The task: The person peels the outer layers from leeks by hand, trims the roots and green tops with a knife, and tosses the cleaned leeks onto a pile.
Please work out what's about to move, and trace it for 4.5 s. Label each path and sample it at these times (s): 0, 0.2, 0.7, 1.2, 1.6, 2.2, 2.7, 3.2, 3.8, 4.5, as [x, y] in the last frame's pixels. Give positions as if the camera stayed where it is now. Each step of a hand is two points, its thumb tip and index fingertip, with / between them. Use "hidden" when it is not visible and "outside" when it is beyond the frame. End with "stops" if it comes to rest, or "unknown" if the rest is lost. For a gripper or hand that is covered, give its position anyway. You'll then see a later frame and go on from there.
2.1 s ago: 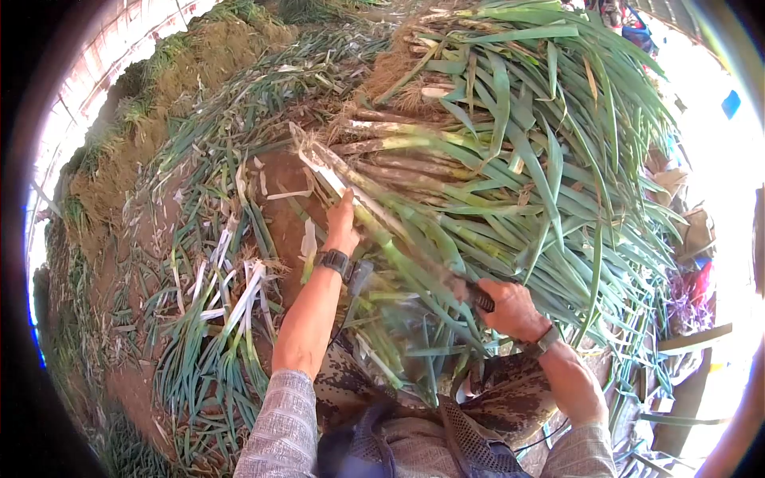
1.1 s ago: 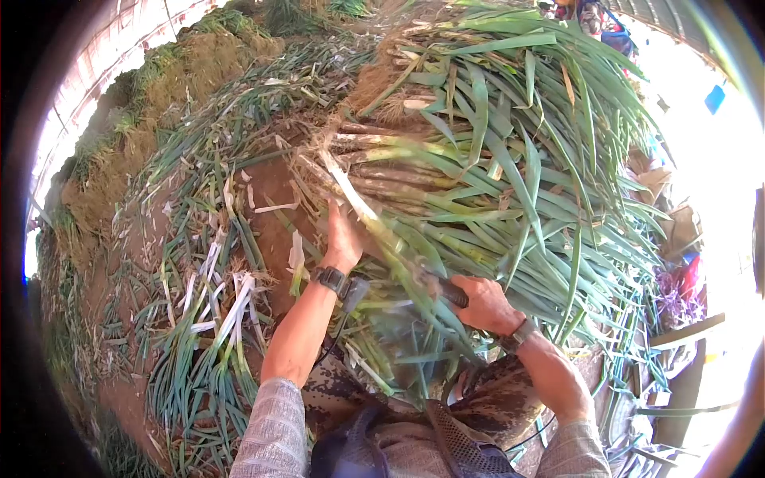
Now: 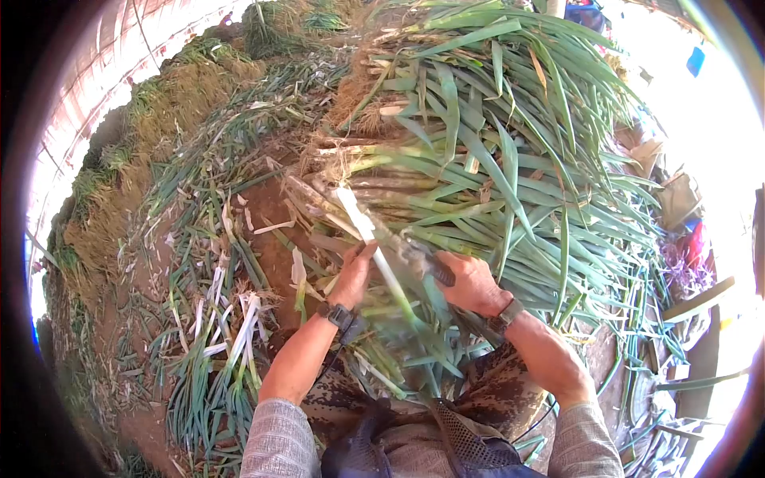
long knife with black handle: [409, 250] [402, 265] [388, 254] [394, 247] [389, 250] [382, 266] [381, 264] [377, 271] [372, 282] [370, 255]
leek with long white stalk: [382, 265] [373, 273] [366, 277] [360, 279] [360, 287] [349, 296] [356, 294] [370, 294] [349, 309] [159, 284]
left hand: [373, 240]/[379, 242] [357, 236]/[368, 241] [349, 244]/[360, 258] [348, 250]/[353, 256] [338, 251]/[348, 262] [322, 252]/[342, 265] [334, 255]/[345, 258] [349, 264]/[359, 271] [316, 260]/[338, 277] [129, 223]/[148, 240]
right hand: [438, 278]/[437, 257] [441, 286]/[439, 267] [421, 279]/[420, 257] [426, 278]/[425, 259] [421, 279]/[419, 256] [417, 283]/[415, 264] [415, 286]/[412, 268] [412, 289]/[409, 271] [411, 291]/[404, 273] [413, 269]/[413, 249]

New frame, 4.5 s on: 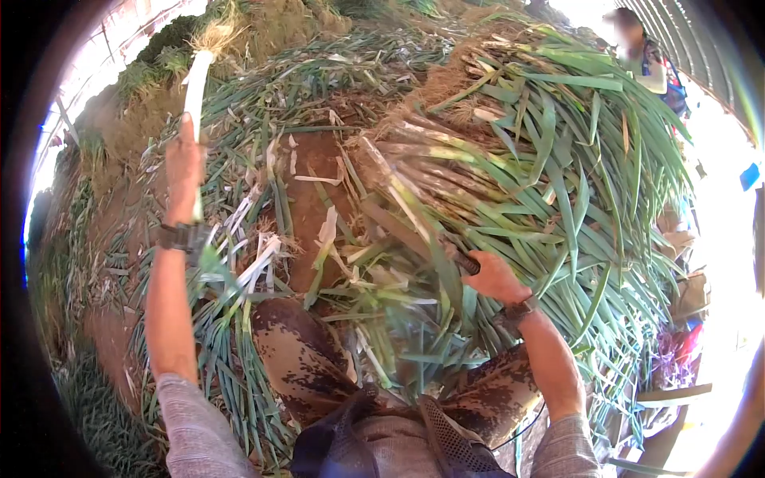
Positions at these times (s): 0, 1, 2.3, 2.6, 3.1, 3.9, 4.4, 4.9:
long knife with black handle: [428, 241] [456, 254] [463, 267] [455, 258] [440, 254] [417, 229] [429, 255] [437, 269]
leek with long white stalk: [195, 191] [233, 280] hidden hidden hidden hidden hidden hidden
thick leek with dark leaves: [421, 227] [416, 208] [428, 236] [423, 241] [422, 263] [411, 271] [397, 251] [393, 256]
left hand: [189, 114]/[201, 141] [405, 199]/[405, 199] [420, 221]/[421, 222] [420, 234]/[420, 236] [427, 253]/[425, 250] [417, 270]/[413, 265] [393, 246]/[396, 241] [390, 224]/[387, 226]
right hand: [465, 270]/[470, 251] [482, 283]/[484, 267] [495, 296]/[493, 278] [481, 289]/[478, 270] [467, 283]/[468, 265] [438, 260]/[443, 240] [459, 281]/[459, 262] [469, 293]/[466, 277]

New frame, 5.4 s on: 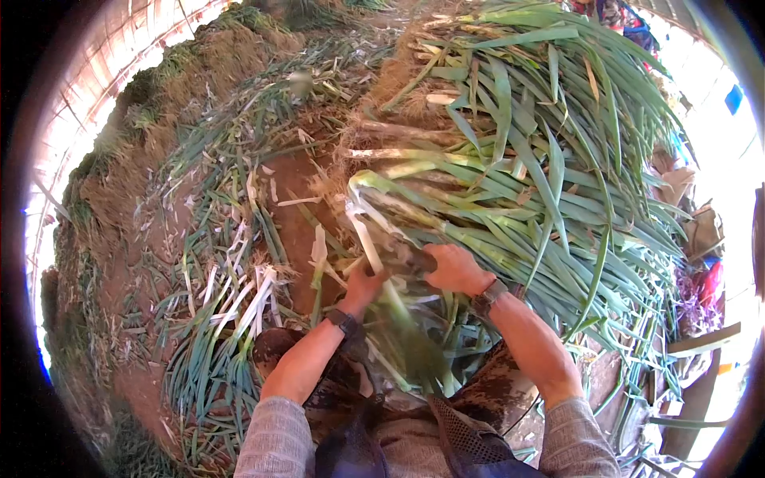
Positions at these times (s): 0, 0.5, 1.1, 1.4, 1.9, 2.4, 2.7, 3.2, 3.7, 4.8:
long knife with black handle: [392, 249] [367, 221] [370, 226] [376, 258] [385, 258] [426, 262] [448, 271] [453, 282] [429, 263] [422, 266]
thick leek with dark leaves: [382, 281] [389, 294] [360, 297] [344, 278] [348, 281] [172, 222] [180, 266] [226, 318] [226, 318] hidden
left hand: [390, 268]/[385, 269] [396, 289]/[391, 285] [351, 271]/[353, 271] [333, 255]/[335, 249] [342, 263]/[354, 260] [130, 171]/[141, 190] [175, 209]/[166, 204] [396, 256]/[398, 257] [388, 233]/[393, 236] [403, 259]/[409, 259]
right hand: [429, 270]/[426, 253] [394, 242]/[396, 232] [405, 254]/[404, 232] [417, 288]/[409, 266] [424, 289]/[419, 261] [475, 286]/[475, 264] [494, 305]/[490, 284] [492, 309]/[490, 291] [460, 279]/[456, 259] [462, 285]/[455, 262]

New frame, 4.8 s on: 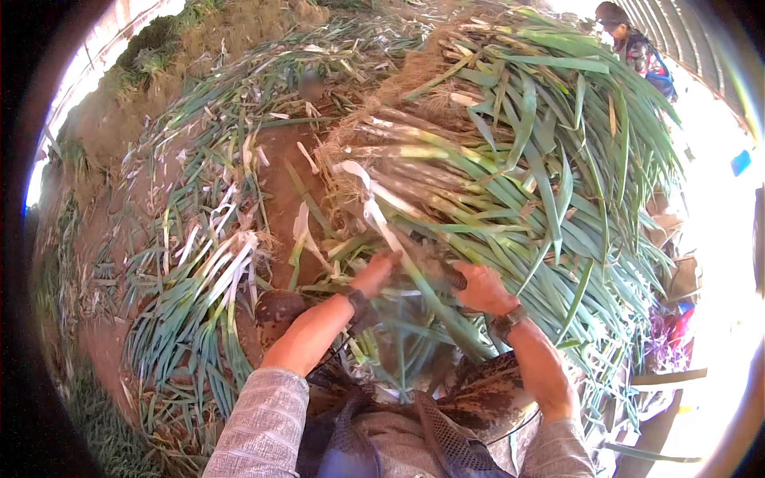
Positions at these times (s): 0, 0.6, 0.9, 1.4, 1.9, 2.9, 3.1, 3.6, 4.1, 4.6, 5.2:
long knife with black handle: [421, 259] [394, 217] [395, 240] [400, 252] [391, 269] [466, 278] [468, 292] [478, 270] [473, 293] [448, 276] [466, 308]
slender leek with green leaves: [406, 263] [400, 289] [372, 267] [368, 273] [349, 261] [211, 305] [211, 305] hidden hidden hidden hidden
large leek with bushy roots: hidden hidden hidden hidden hidden [424, 227] [424, 227] [428, 227] [412, 242] [411, 251] [403, 254]
left hand: [399, 249]/[403, 250] [409, 305]/[413, 307] [367, 242]/[382, 243] [338, 226]/[367, 245] [313, 220]/[346, 238] [359, 196]/[364, 205] [421, 242]/[422, 244] [412, 211]/[413, 213] [389, 213]/[396, 214] [402, 233]/[406, 231] [391, 217]/[381, 216]
right hand: [457, 284]/[453, 261] [418, 244]/[424, 228] [427, 272]/[427, 249] [435, 283]/[435, 257] [435, 291]/[428, 267] [507, 312]/[512, 297] [507, 323]/[505, 308] [508, 303]/[507, 288] [503, 321]/[505, 302] [485, 299]/[481, 284] [500, 334]/[497, 317]

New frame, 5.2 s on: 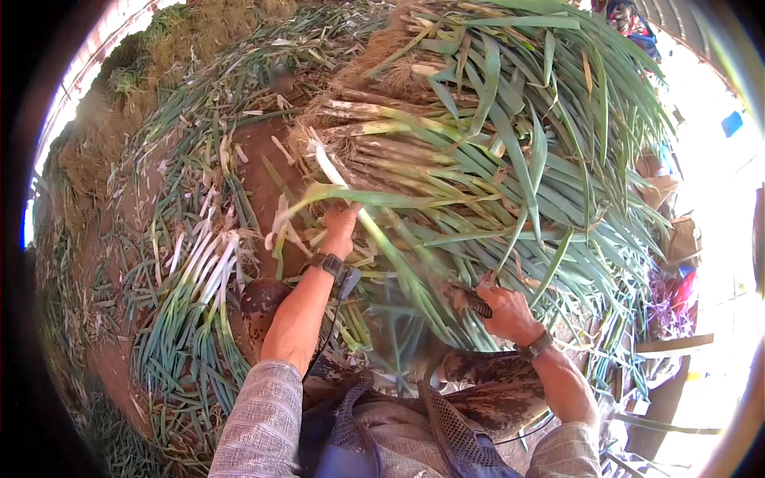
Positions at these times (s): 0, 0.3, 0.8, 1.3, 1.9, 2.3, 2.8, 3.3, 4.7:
long knife with black handle: [445, 284] [443, 288] [436, 289] [439, 291] [397, 235] [377, 214] [370, 186] [382, 215] [372, 242]
large leek with bushy roots: [377, 234] [379, 234] [377, 237] [383, 239] [384, 247] [369, 255] [381, 281] [283, 217] [308, 186]
left hand: [360, 198]/[353, 198] [366, 197]/[358, 195] [360, 191]/[353, 195] [367, 189]/[357, 189] [375, 226]/[379, 231] [365, 236]/[371, 240] [385, 276]/[384, 277] [230, 174]/[241, 168] [277, 138]/[296, 136]
right hand: [484, 309]/[479, 291] [479, 308]/[477, 295] [475, 313]/[470, 293] [477, 314]/[471, 292] [428, 253]/[427, 233] [409, 240]/[408, 223] [380, 208]/[387, 195] [408, 245]/[411, 223] [420, 273]/[411, 242]

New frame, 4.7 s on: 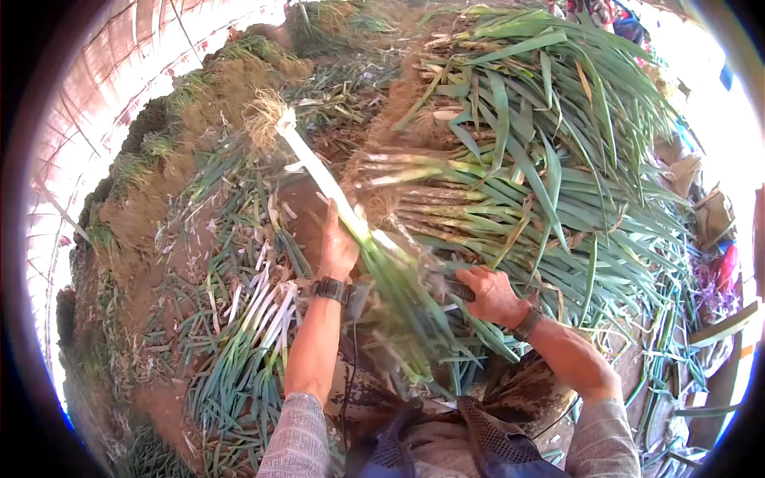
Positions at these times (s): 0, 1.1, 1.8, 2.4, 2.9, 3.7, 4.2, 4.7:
long knife with black handle: [423, 276] [433, 223] [448, 244] [444, 228] [451, 259] [467, 291] [476, 299] [468, 293]
large leek with bushy roots: [361, 234] [419, 237] [426, 249] [430, 255] [396, 260] [286, 296] stops
left hand: [330, 196]/[346, 192] [386, 201]/[415, 207] [400, 206]/[402, 210] [404, 198]/[425, 217] [338, 195]/[369, 207] [418, 288]/[416, 290] [427, 267]/[432, 265] [418, 255]/[424, 251]
right hand: [469, 298]/[457, 272] [459, 248]/[462, 218] [472, 270]/[472, 244] [472, 252]/[479, 228] [484, 279]/[482, 257] [511, 310]/[507, 297] [515, 315]/[511, 301] [508, 310]/[504, 295]

